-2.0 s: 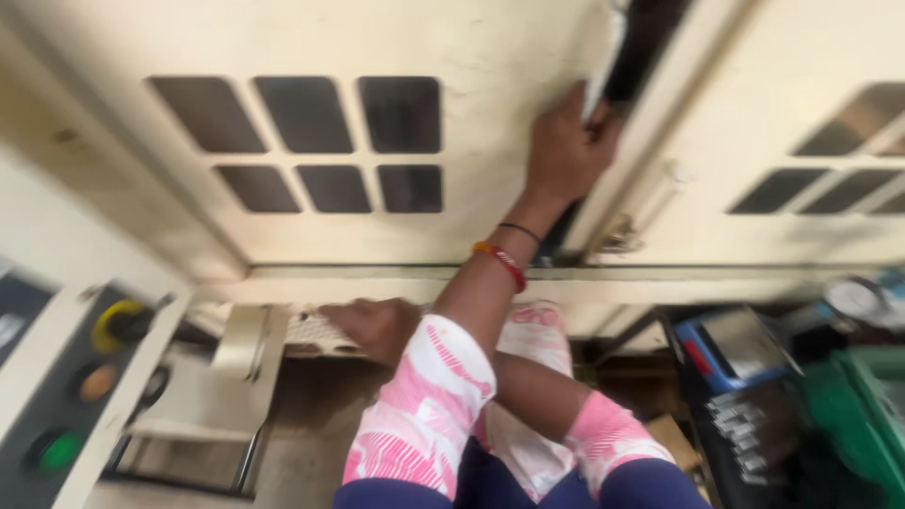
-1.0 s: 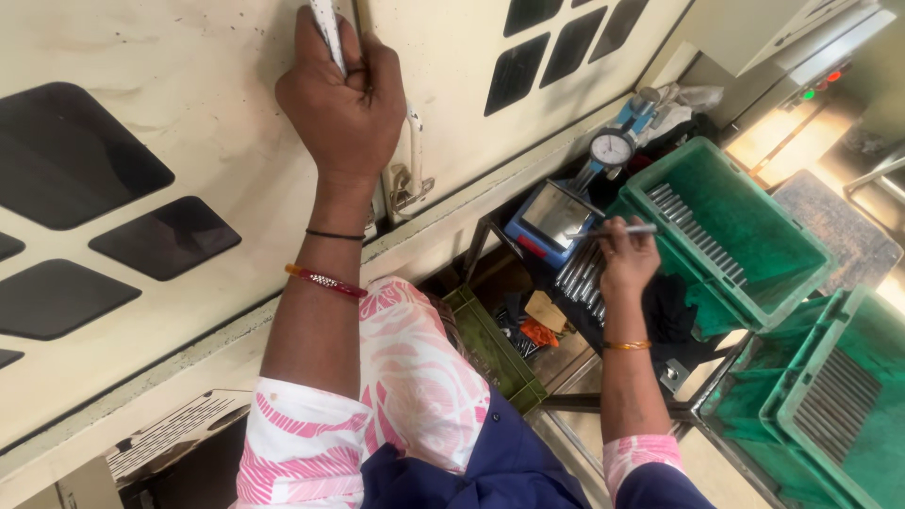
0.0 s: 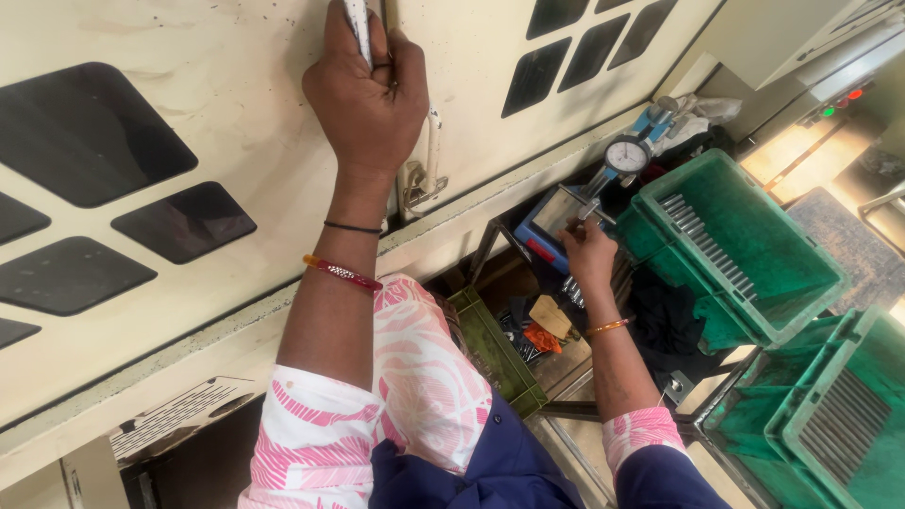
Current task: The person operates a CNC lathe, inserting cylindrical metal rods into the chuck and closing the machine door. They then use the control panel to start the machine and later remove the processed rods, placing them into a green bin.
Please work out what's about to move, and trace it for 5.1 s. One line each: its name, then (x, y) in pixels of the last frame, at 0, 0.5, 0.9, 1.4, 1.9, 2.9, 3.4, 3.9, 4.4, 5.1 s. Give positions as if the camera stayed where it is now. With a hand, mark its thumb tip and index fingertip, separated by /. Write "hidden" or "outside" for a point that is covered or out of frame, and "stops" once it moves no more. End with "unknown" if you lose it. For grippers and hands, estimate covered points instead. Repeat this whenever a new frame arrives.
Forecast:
cream sliding machine door with windows: (96, 136) (84, 140) (79, 142) (82, 143) (83, 142) (99, 113) stops
machined steel rod: (587, 212) (589, 205) (589, 201) (586, 205) (587, 204) (495, 259) (447, 262) (470, 272) (438, 264) (408, 271)
black cloth: (665, 314) (665, 314) (665, 314) (665, 314) (665, 314) (665, 314) (668, 302) (637, 257) (633, 263) (633, 263)
U-shaped steel snap gauge: (676, 387) (676, 387) (676, 387) (676, 387) (676, 387) (676, 387) (673, 384) (671, 382) (668, 379) (641, 345)
dark U-shaped snap gauge: hidden hidden hidden hidden hidden hidden hidden hidden (682, 374) (653, 340)
left hand: (396, 28)/(384, 22) (398, 27)/(386, 10) (398, 29)/(382, 36) (396, 31)/(385, 22) (395, 33)/(383, 30) (517, 266)/(476, 227) (464, 254)/(466, 256) (484, 265)/(488, 265) (448, 255)/(455, 256) (406, 250)/(414, 257)
right hand: (560, 229)/(572, 218) (564, 225)/(574, 215) (567, 219)/(577, 211) (569, 217)/(578, 209) (570, 215)/(579, 205) (494, 277)/(500, 264) (651, 353)/(656, 312) (635, 292)/(637, 257) (671, 398)/(699, 368) (631, 353)/(649, 339)

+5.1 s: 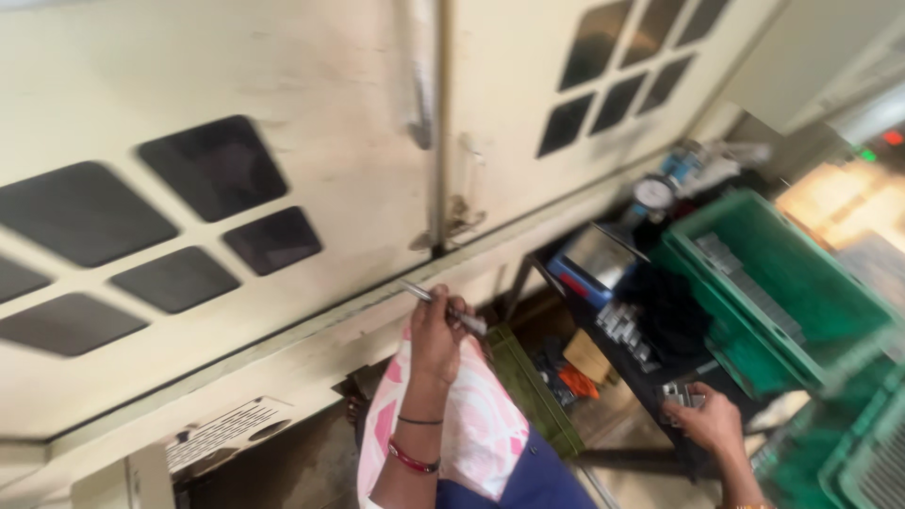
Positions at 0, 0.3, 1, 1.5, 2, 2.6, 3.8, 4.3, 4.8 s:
machined steel rod: (443, 308) (423, 311) (331, 363) (331, 365) (392, 351) (397, 355) (401, 357) (403, 361) (412, 380)
U-shaped steel snap gauge: (676, 397) (508, 330) (401, 412) (423, 387) (434, 386) (435, 389) (438, 404) (440, 405) (448, 410)
dark U-shaped snap gauge: (690, 393) (500, 314) (372, 342) (400, 335) (410, 346) (406, 348) (409, 353) (410, 357) (406, 365)
left hand: (441, 289)/(449, 296) (454, 312)/(443, 324) (362, 354)/(351, 373) (359, 369)/(341, 351) (378, 368)/(367, 348) (376, 371)/(373, 355) (380, 377)/(377, 361) (383, 377)/(378, 363) (397, 385)/(384, 371)
right hand: (667, 405)/(686, 392) (505, 335)/(506, 318) (386, 355)/(375, 376) (412, 324)/(405, 347) (416, 329)/(415, 352) (414, 328)/(408, 355) (418, 338)/(410, 366) (419, 339)/(412, 369) (413, 343)/(410, 373)

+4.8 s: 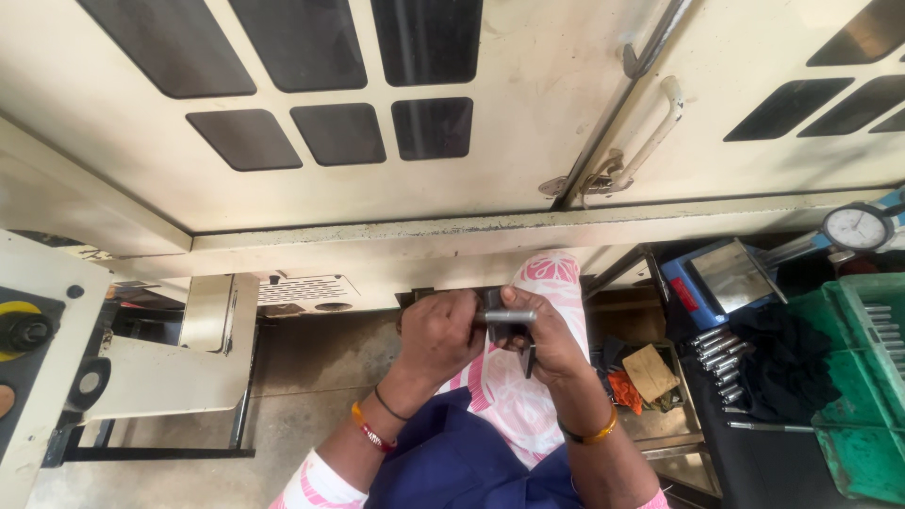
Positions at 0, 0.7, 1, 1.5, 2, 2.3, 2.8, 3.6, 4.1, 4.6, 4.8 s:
machined steel rod: (498, 317) (513, 330) (512, 335) (493, 365) (492, 334) (417, 302) (432, 291) (522, 306) (515, 308) (510, 314) (511, 323)
U-shaped steel snap gauge: (529, 358) (533, 356) (526, 359) (530, 353) (499, 305) (477, 307) (491, 299) (528, 310) (519, 314) (515, 319) (519, 326)
dark U-shaped snap gauge: (495, 301) (505, 318) (499, 322) (506, 331) (508, 282) (535, 304) (505, 279) (535, 353) (533, 358) stops
left hand: (481, 316)/(476, 298) (520, 376)/(490, 343) (526, 359)/(498, 337) (505, 365)/(491, 372) (503, 342)/(494, 323) (466, 308)/(449, 315) (490, 309)/(477, 302) (499, 318)/(503, 291) (492, 320)/(493, 296) (481, 319)/(483, 314) (486, 332)/(485, 326)
right hand: (510, 285)/(495, 310) (514, 290)/(499, 311) (500, 296)/(494, 319) (495, 302)/(504, 320) (525, 265)/(506, 296) (550, 278)/(543, 273) (521, 284)/(502, 290) (535, 281)/(513, 300) (529, 284)/(507, 305) (528, 289)/(504, 309) (531, 291)/(506, 312)

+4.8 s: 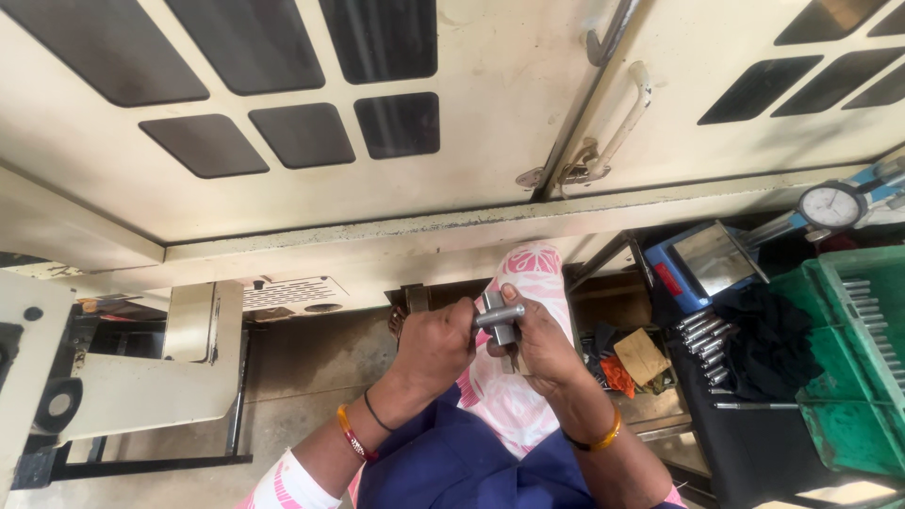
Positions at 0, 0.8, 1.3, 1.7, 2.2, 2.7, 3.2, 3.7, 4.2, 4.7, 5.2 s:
machined steel rod: (493, 317) (516, 323) (512, 322) (517, 328) (519, 345) (533, 340) (538, 335) (591, 321) (667, 297) (772, 282) (745, 267)
U-shaped steel snap gauge: (499, 321) (501, 324) (480, 324) (484, 319) (494, 332) (608, 363) (783, 452) (859, 406) stops
dark U-shaped snap gauge: (512, 358) (504, 363) (502, 361) (505, 362) (543, 354) (573, 348) (761, 444) (787, 434) (787, 434) hidden hidden
left hand: (469, 327)/(467, 322) (491, 321)/(482, 315) (479, 312)/(473, 313) (483, 320)/(479, 321) (539, 378)/(498, 361) (550, 354)/(527, 364) (566, 352)/(522, 369) (599, 328)/(590, 324) (663, 151)/(593, 61) (680, 6)/(606, 58) (670, 11)/(604, 69)
right hand: (513, 284)/(489, 306) (514, 289)/(491, 307) (532, 284)/(508, 317) (530, 289)/(510, 327) (514, 301)/(504, 339) (575, 323)/(569, 350) (783, 430)/(783, 460) (645, 364)/(655, 335) (651, 311)/(651, 296) (742, 280)/(762, 274) (715, 274)/(733, 264)

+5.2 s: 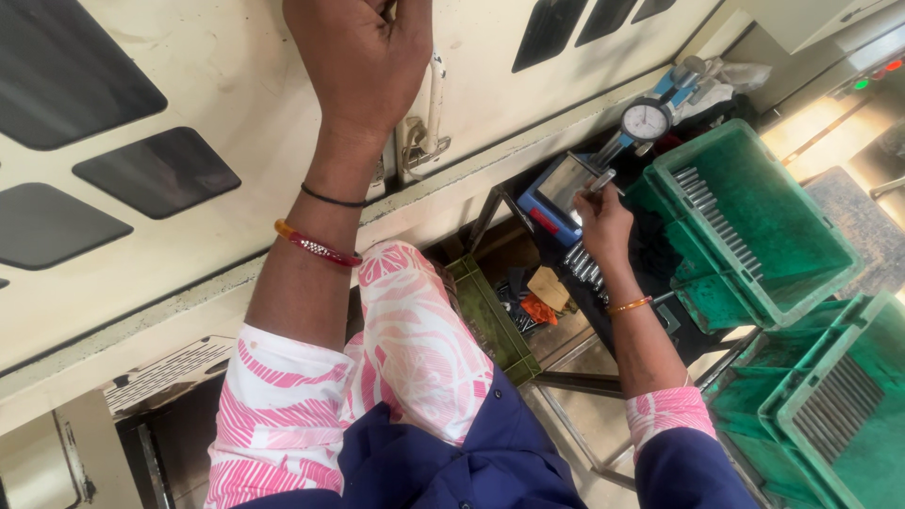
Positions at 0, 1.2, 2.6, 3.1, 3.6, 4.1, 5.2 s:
cream sliding machine door with windows: (74, 79) (68, 78) (69, 80) (64, 74) (69, 72) (179, 81) (226, 121)
machined steel rod: (598, 184) (601, 172) (597, 170) (595, 169) (600, 163) (655, 186) hidden
left hand: outside/(382, 37) outside/(380, 34) outside/(379, 38) outside/(379, 28) outside outside outside/(333, 21)
right hand: (577, 198)/(588, 184) (575, 194)/(586, 184) (577, 186)/(588, 174) (576, 181)/(590, 165) (575, 172)/(599, 158) (655, 173)/(653, 175) (741, 194)/(746, 192)

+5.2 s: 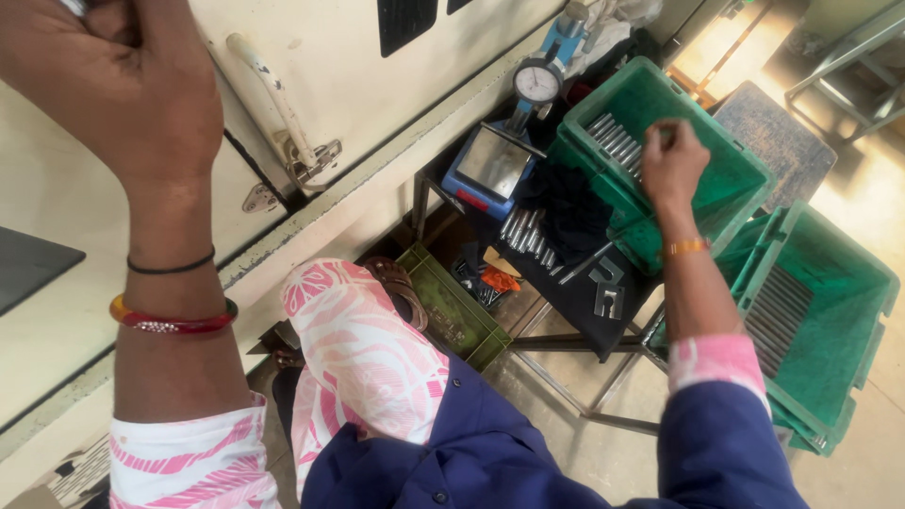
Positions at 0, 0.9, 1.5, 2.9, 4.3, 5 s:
cream sliding machine door with windows: (50, 177) (2, 159) (45, 179) (58, 189) (85, 198) (78, 199)
slender steel rod: (585, 263) (580, 278) (691, 147) hidden hidden hidden
black cloth: (568, 208) (568, 208) (568, 208) (568, 208) (837, 253) (755, 292)
left hand: outside/(125, 40) outside/(137, 4) outside/(128, 25) outside/(128, 60) outside/(177, 75) outside/(178, 73)
right hand: (652, 129)/(657, 127) (583, 255)/(585, 268) (684, 132)/(697, 125) (698, 126)/(691, 124) (900, 271)/(896, 258) (646, 250)/(653, 246)

